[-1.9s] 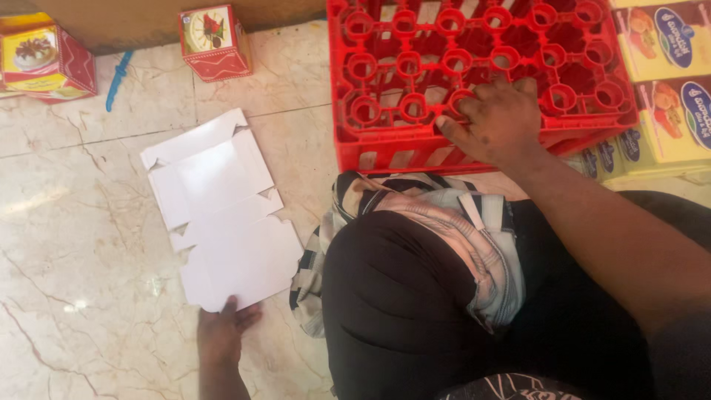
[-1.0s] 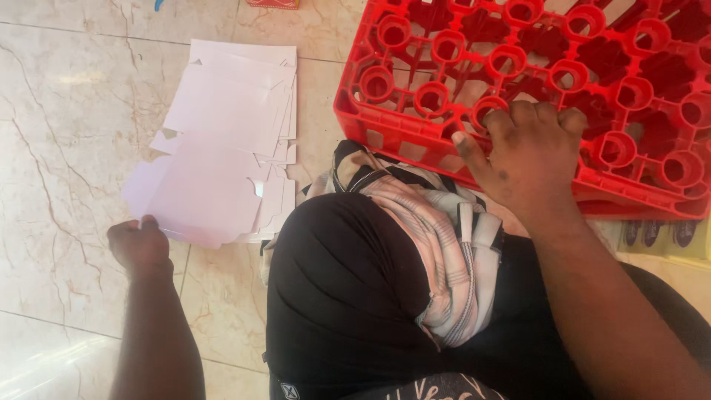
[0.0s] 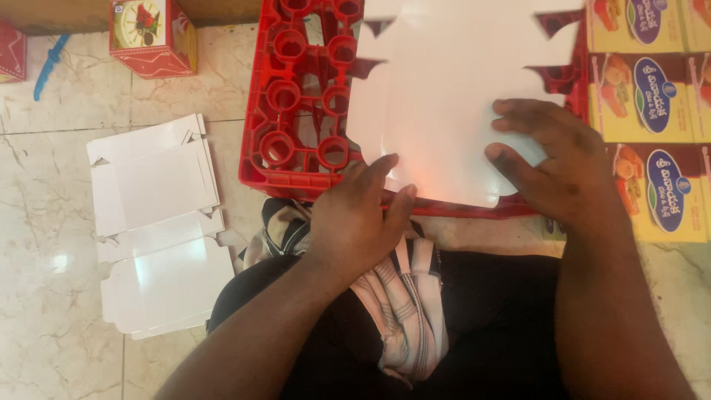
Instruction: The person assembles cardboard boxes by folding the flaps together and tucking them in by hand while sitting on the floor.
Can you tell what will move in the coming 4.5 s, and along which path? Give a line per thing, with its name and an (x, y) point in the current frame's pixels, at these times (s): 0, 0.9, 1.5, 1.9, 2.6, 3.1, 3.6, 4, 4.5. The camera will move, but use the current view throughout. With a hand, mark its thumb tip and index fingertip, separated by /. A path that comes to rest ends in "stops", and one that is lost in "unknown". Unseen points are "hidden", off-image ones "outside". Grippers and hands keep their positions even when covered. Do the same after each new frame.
white cardboard box blank with yellow and maroon print: (461, 61) (424, 53) (418, 49) (439, 33) (436, 35) (431, 35) (433, 32) (430, 36) (484, 46)
left hand: (413, 188)/(394, 154) (418, 190)/(411, 190) (422, 174)/(412, 168) (435, 215)/(433, 159) (412, 204)/(399, 165) (427, 217)/(414, 176) (408, 204)/(407, 162) (407, 195)/(399, 171) (448, 181)/(454, 161)
right hand: (488, 149)/(502, 123) (469, 198)/(474, 173) (462, 171)/(472, 156) (422, 236)/(453, 153) (462, 204)/(481, 153) (436, 213)/(459, 157) (421, 217)/(426, 161) (427, 207)/(436, 159) (528, 194)/(543, 163)

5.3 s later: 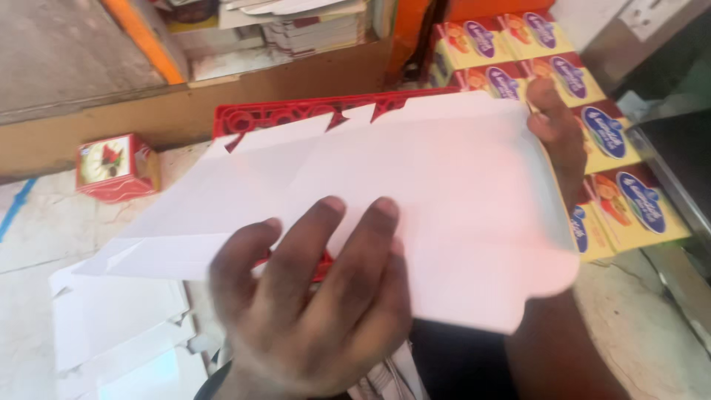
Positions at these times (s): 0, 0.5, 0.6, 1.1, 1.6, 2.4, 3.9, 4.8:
white cardboard box blank with yellow and maroon print: (333, 200) (286, 189) (287, 185) (287, 201) (290, 214) (288, 211) (338, 198) (341, 195)
left hand: (380, 238)/(374, 251) (349, 227)/(349, 227) (352, 227)/(350, 227) (365, 212)/(354, 210) (356, 210)/(354, 183) (344, 218)/(342, 188) (358, 232)/(351, 204) (363, 218)/(346, 184)
right hand: (459, 172)/(480, 141) (399, 239)/(391, 205) (399, 233)/(392, 212) (396, 212)/(409, 203) (367, 253)/(373, 200) (382, 253)/(380, 210) (364, 254)/(377, 201) (366, 276)/(368, 201)

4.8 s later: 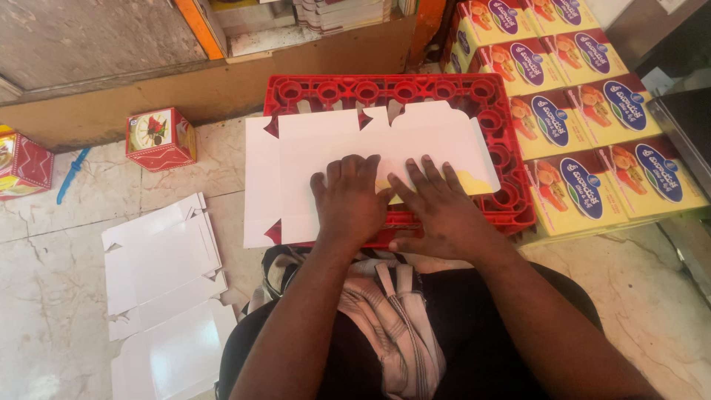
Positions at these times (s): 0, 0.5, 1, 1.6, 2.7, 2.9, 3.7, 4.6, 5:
white cardboard box blank with yellow and maroon print: (369, 169) (368, 172) (366, 171) (364, 171) (385, 152) (387, 151) (388, 151) (405, 139) (401, 143)
left hand: (390, 193)/(374, 158) (375, 204)/(369, 173) (374, 202)/(367, 171) (371, 200)/(366, 172) (367, 187)/(357, 181) (389, 198)/(358, 157) (382, 214)/(336, 164) (342, 234)/(326, 176) (320, 201)/(314, 187)
right hand: (391, 250)/(396, 176) (396, 251)/(397, 182) (392, 258)/(398, 184) (383, 249)/(387, 184) (400, 238)/(412, 168) (397, 241)/(412, 169) (396, 241)/(414, 167) (418, 211)/(439, 156) (420, 208)/(433, 159)

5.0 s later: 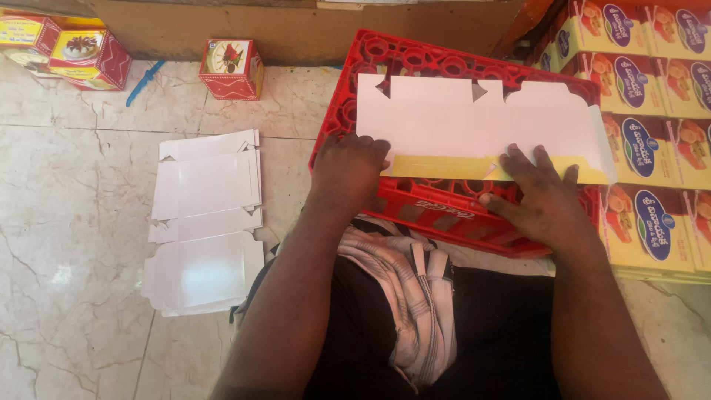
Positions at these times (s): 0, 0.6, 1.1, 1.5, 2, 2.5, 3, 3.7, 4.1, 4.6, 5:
white cardboard box blank with yellow and maroon print: (483, 131) (490, 130) (485, 136) (450, 153) (420, 140) (400, 150) (436, 147) (468, 157) (474, 161) stops
left hand: (382, 169)/(381, 153) (379, 185)/(374, 168) (410, 188)/(388, 182) (417, 168)/(399, 145) (421, 186)/(390, 162) (422, 180)/(394, 151) (390, 153)/(375, 134) (402, 212)/(392, 179) (401, 188)/(394, 188) (411, 169)/(404, 146) (459, 201)/(432, 149)
right hand: (481, 203)/(507, 157) (492, 191)/(511, 157) (497, 189)/(519, 152) (511, 189)/(513, 162) (436, 274)/(440, 261) (409, 260)/(411, 234) (469, 201)/(489, 178) (443, 220)/(460, 184) (451, 219)/(460, 191) (452, 219)/(460, 199) (457, 206)/(459, 194)

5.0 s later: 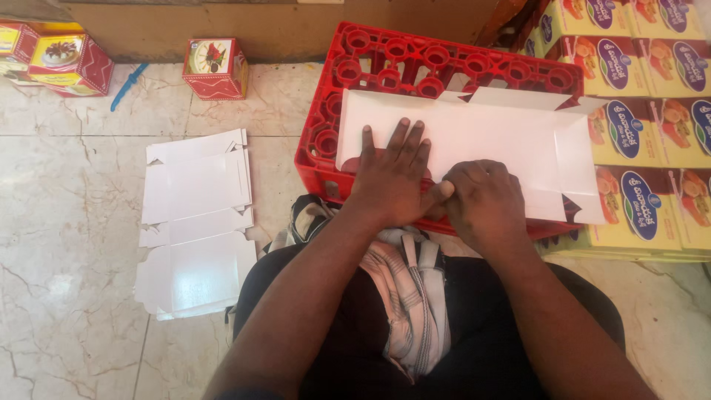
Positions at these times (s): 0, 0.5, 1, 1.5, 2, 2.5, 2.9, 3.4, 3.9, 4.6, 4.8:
white cardboard box blank with yellow and maroon print: (464, 150) (465, 139) (475, 120) (472, 119) (466, 124) (467, 129) (461, 129) (463, 129) (449, 134) (442, 131) (439, 131)
left hand: (449, 189)/(421, 137) (424, 209)/(396, 144) (422, 183)/(397, 123) (388, 190)/(357, 138) (440, 192)/(413, 134) (437, 199)/(411, 142) (434, 205)/(410, 138) (412, 203)/(396, 149) (432, 219)/(416, 156) (432, 209)/(413, 163) (430, 211)/(411, 164)
right hand: (447, 193)/(449, 182) (429, 205)/(436, 167) (419, 198)/(421, 136) (412, 197)/(422, 138) (433, 198)/(440, 138) (452, 157)/(462, 133) (442, 201)/(440, 154) (433, 201)/(437, 152) (420, 209)/(430, 147) (487, 182)/(489, 174) (479, 168)/(489, 156)

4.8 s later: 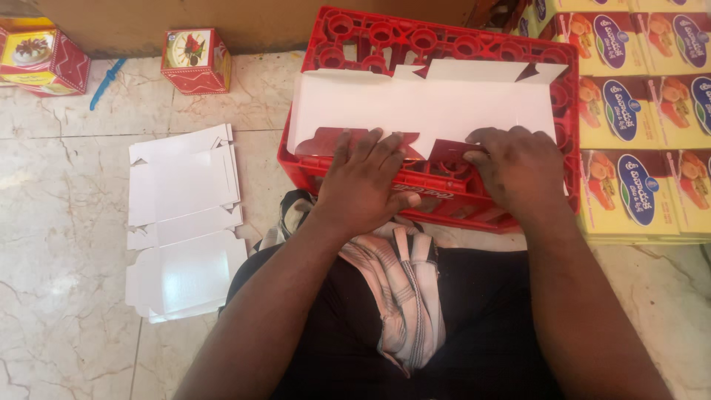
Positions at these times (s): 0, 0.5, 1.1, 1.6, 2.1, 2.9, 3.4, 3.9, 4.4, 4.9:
white cardboard box blank with yellow and maroon print: (424, 117) (425, 115) (426, 115) (423, 114) (340, 135) (347, 133) (356, 128) (349, 122) (330, 135) (447, 46)
left hand: (417, 199)/(397, 152) (423, 205)/(395, 149) (413, 203)/(392, 148) (408, 201)/(392, 150) (431, 215)/(426, 153) (428, 216)/(424, 161) (429, 201)/(419, 165) (363, 136)/(340, 123) (285, 105)/(276, 118) (387, 37)/(380, 9)
right hand: (466, 154)/(477, 141) (454, 158)/(462, 142) (439, 213)/(450, 150) (455, 214)/(494, 143) (440, 225)/(458, 138) (464, 174)/(467, 158) (461, 170)/(474, 174) (414, 222)/(448, 215) (366, 251)/(380, 250) (392, 98)/(446, 1)

